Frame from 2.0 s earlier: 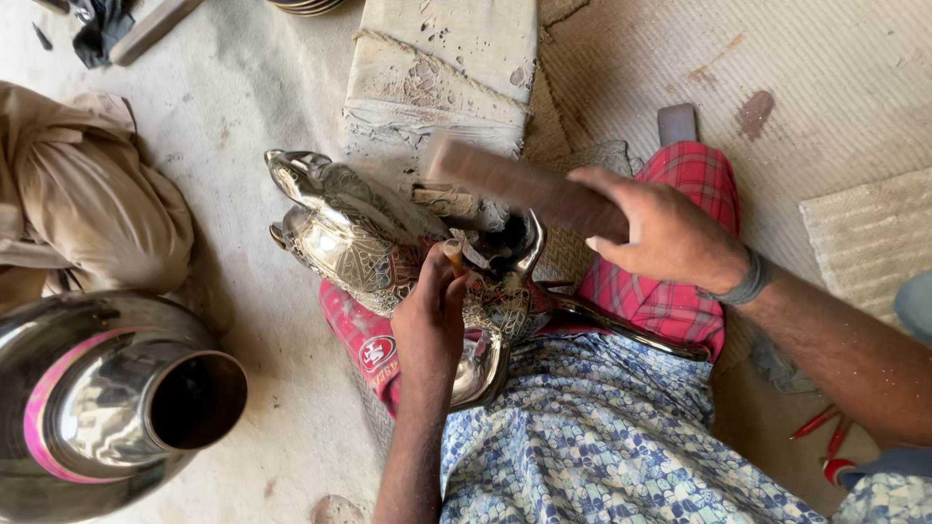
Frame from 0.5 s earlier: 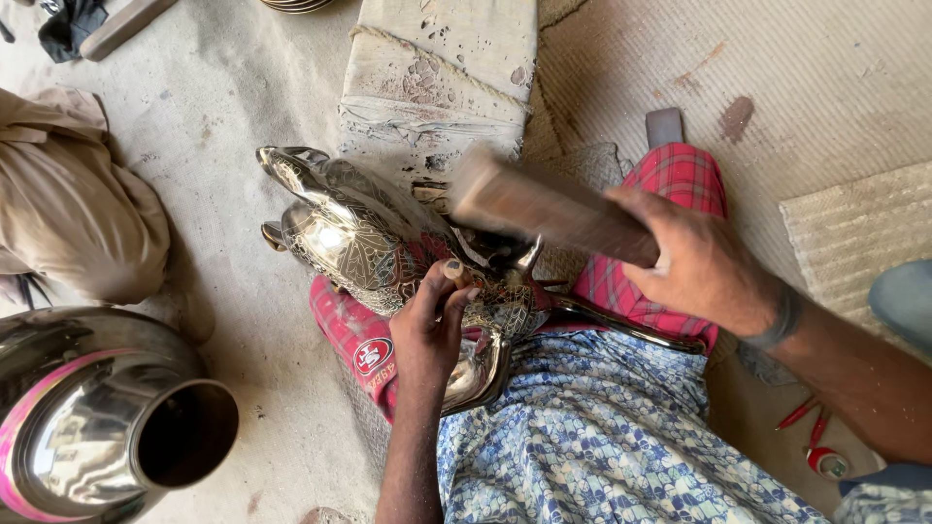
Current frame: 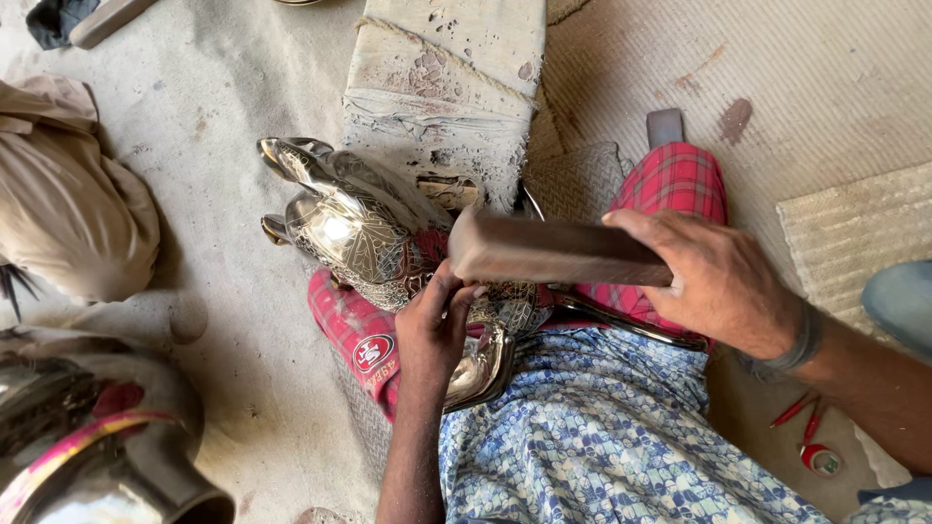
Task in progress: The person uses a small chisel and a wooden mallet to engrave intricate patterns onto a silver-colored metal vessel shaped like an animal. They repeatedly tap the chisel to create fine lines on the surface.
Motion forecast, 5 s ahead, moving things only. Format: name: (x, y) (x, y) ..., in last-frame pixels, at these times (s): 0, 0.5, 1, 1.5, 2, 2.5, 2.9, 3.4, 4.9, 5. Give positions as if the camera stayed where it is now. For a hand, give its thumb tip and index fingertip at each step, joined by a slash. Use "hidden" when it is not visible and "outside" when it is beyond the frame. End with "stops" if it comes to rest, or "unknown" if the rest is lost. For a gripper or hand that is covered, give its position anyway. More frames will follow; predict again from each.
wooden mallet stick: (582, 253) (596, 259) (601, 270) (585, 249) (594, 252) (578, 256) (576, 260) (575, 281) (539, 223) (539, 160)
small orange chisel: (456, 288) (454, 288) (453, 289) (451, 289) (437, 313) (452, 291) (455, 295) (459, 300) (460, 262) (459, 253)
left hand: (476, 290)/(463, 258) (478, 290)/(468, 257) (473, 293)/(471, 258) (469, 297)/(448, 271) (464, 297)/(447, 271) (464, 296)/(449, 273) (467, 298)/(454, 271) (461, 303)/(454, 277) (471, 278)/(451, 243) (470, 278)/(452, 243)
right hand: (641, 278)/(620, 212) (652, 287)/(628, 219) (652, 294)/(632, 230) (641, 274)/(626, 212) (629, 249)/(603, 213) (627, 274)/(607, 212) (637, 263)/(605, 220) (623, 273)/(604, 227) (594, 241)/(565, 187) (581, 238)/(572, 185)

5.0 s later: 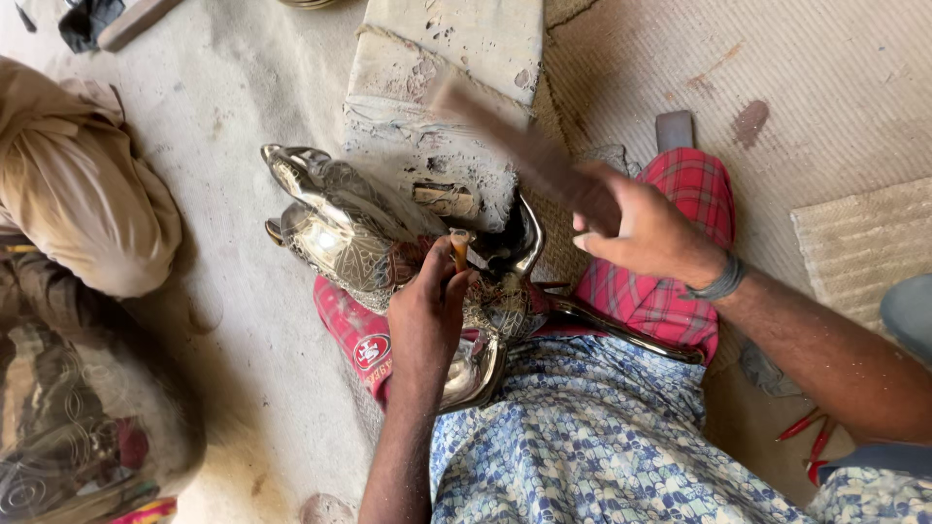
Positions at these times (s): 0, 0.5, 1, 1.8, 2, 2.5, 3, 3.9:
wooden mallet stick: (539, 160) (536, 223) (536, 163) (538, 222) (545, 226) (549, 219) (518, 157) (540, 238)
small orange chisel: (459, 250) (461, 259) (463, 248) (464, 256) (466, 258) (453, 268) (455, 263) (461, 272)
right hand: (579, 238)/(571, 186) (594, 247)/(569, 189) (582, 243)/(564, 186) (587, 247)/(570, 190) (594, 249)/(577, 189) (615, 256)/(597, 192) (574, 245)/(559, 195) (604, 248)/(585, 199)

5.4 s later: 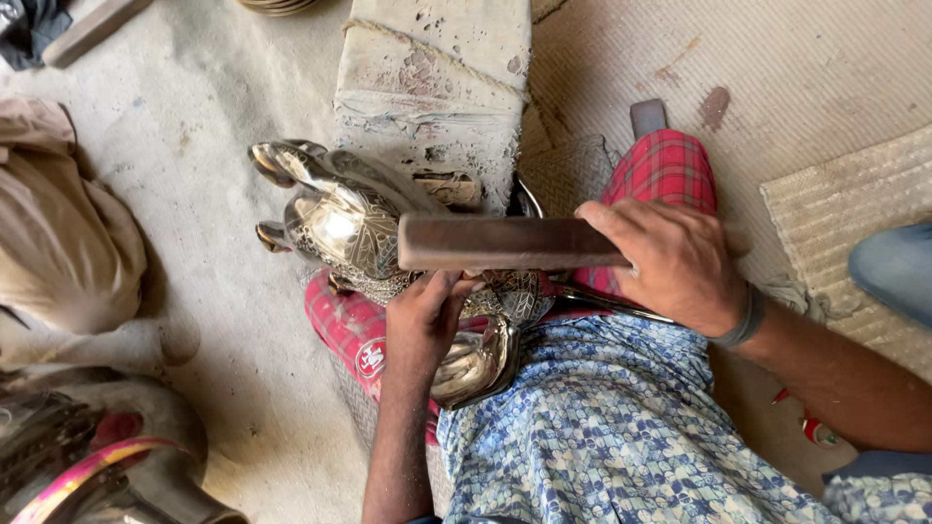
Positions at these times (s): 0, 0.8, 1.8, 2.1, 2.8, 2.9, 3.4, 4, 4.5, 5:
wooden mallet stick: (539, 243) (557, 233) (625, 263) (627, 269) (642, 252) (646, 241) (569, 247) (562, 209) (568, 213) (607, 151)
small orange chisel: (466, 277) (473, 277) (325, 294) (315, 280) (278, 316) (341, 313) (450, 265) (455, 267) stops
engraved silver animal figure: (389, 259) (389, 259) (404, 255) (400, 259) (408, 256) (385, 248) stops
left hand: (466, 287)/(458, 256) (466, 295)/(468, 274) (337, 300)/(319, 291) (334, 290)/(325, 281) (316, 313)/(276, 307) (374, 317)/(334, 304) (467, 279)/(450, 254) (466, 283)/(449, 247) stops
right hand: (602, 265)/(588, 204) (610, 266)/(604, 215) (653, 321)/(665, 260) (664, 331)/(670, 276) (665, 313)/(678, 262) (664, 303)/(682, 253) (610, 231)/(612, 188) (618, 207)/(599, 181) (617, 218)/(610, 173) (618, 211)/(611, 179)

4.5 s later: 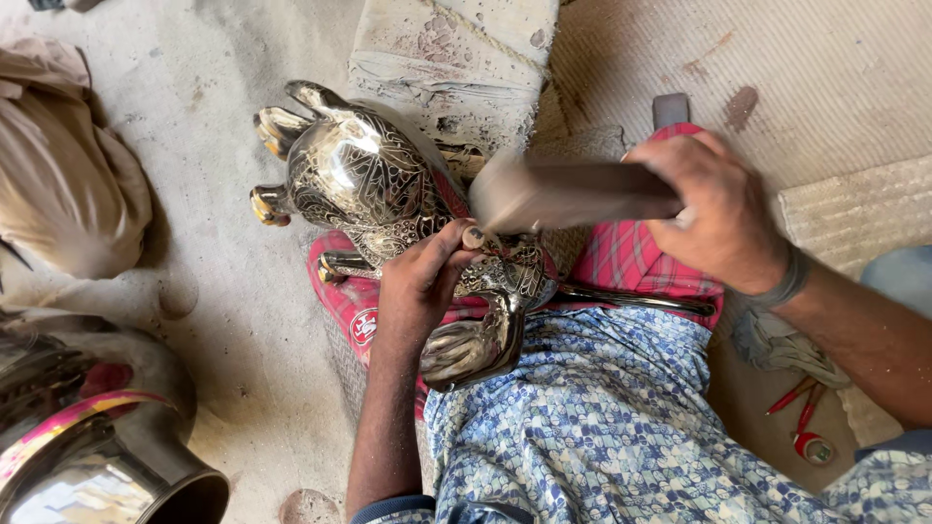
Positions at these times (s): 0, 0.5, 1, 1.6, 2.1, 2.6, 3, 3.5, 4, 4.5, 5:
wooden mallet stick: (590, 192) (638, 129) (603, 199) (593, 218) (560, 203) (448, 209) (455, 227) (456, 214) (481, 204) (570, 178) (594, 202)
small orange chisel: (473, 239) (474, 240) (464, 242) (451, 244) (423, 245) (420, 265) (414, 284) (421, 273) (425, 258) (428, 241) (505, 217)
left hand: (475, 253)/(468, 217) (469, 255)/(468, 219) (463, 255)/(470, 216) (446, 250)/(449, 233) (445, 249)/(411, 227) (441, 251)/(420, 235) (436, 252)/(422, 250) (442, 248)/(432, 237) (444, 254)/(434, 247) (456, 250)/(428, 225) (498, 244)/(504, 194)
right hand: (639, 203)/(639, 152) (641, 195)/(640, 158) (634, 200)/(635, 156) (640, 236)/(634, 187) (618, 240)/(624, 170) (571, 208)/(533, 161) (574, 218)/(544, 161) (587, 221)/(566, 159) (602, 240)/(589, 175) (622, 273)/(636, 194) (592, 290)/(616, 245)

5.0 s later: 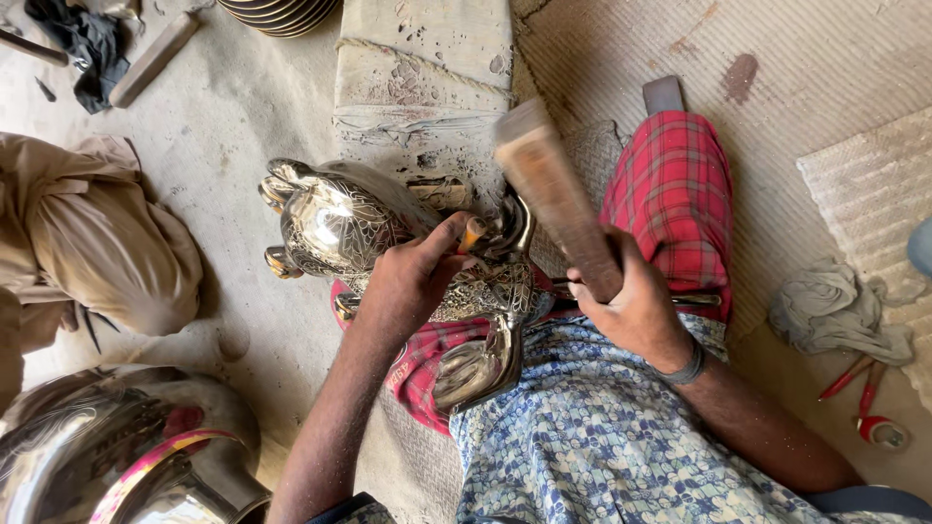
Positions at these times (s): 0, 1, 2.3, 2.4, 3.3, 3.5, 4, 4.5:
wooden mallet stick: (561, 204) (547, 210) (551, 209) (579, 187) (555, 212) (563, 202) (570, 201) (517, 217)
small orange chisel: (470, 237) (485, 242) (488, 228) (491, 226) (500, 239) (501, 242) (504, 235) (412, 275)
left hand: (469, 264)/(465, 217) (478, 268)/(481, 230) (481, 253)/(483, 213) (482, 255)/(487, 215) (487, 258)/(494, 237) (483, 266)/(501, 233) (487, 261)/(500, 229) (437, 278)/(415, 257)
right hand: (575, 290)/(590, 242) (579, 286)/(590, 232) (579, 289)/(592, 234) (578, 283)/(591, 236) (579, 296)/(590, 247) (578, 302)/(589, 252) (579, 300)/(592, 248) (580, 276)/(578, 209)

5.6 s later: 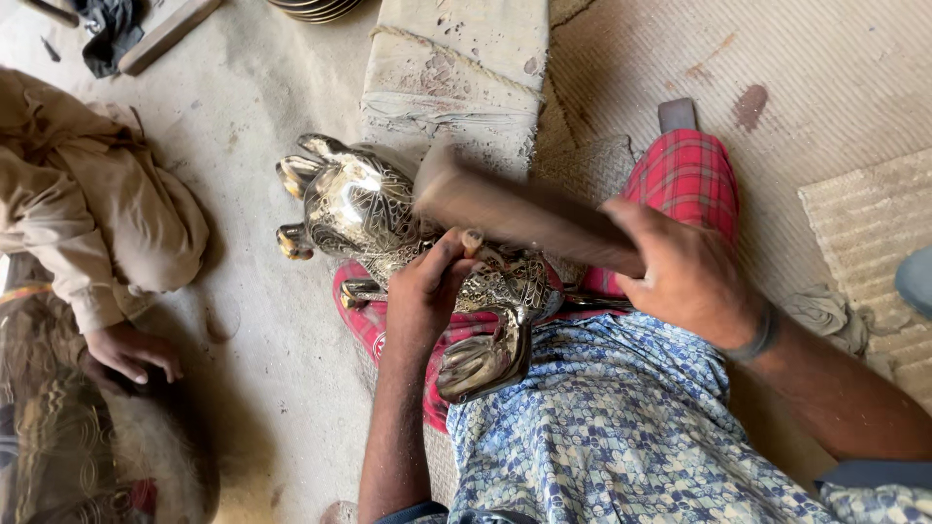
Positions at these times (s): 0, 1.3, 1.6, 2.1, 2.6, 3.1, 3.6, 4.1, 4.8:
wooden mallet stick: (536, 218) (674, 274) (674, 267) (680, 263) (672, 271) (658, 259) (648, 250) (575, 197) (521, 182)
small orange chisel: (470, 243) (327, 264) (332, 262) (341, 260) (332, 263) (337, 298) (319, 300) (445, 236) (448, 241)
engraved silver animal figure: (411, 236) (425, 239) (422, 237) (429, 244) (418, 244) (405, 249) (399, 239) stops
left hand: (479, 262)/(471, 250) (347, 277)/(327, 265) (352, 273)/(335, 259) (358, 272)/(340, 257) (349, 273)/(334, 257) (356, 305)/(331, 289) (348, 309)/(312, 292) (446, 259)/(438, 217) (447, 264)/(441, 225)
right hand: (626, 261)/(604, 201) (698, 348)/(716, 289) (696, 341)/(711, 281) (703, 344)/(712, 286) (696, 344)/(711, 286) (692, 320)/(695, 263) (687, 314)/(692, 253) (587, 285)/(602, 217) (579, 255)/(574, 204)

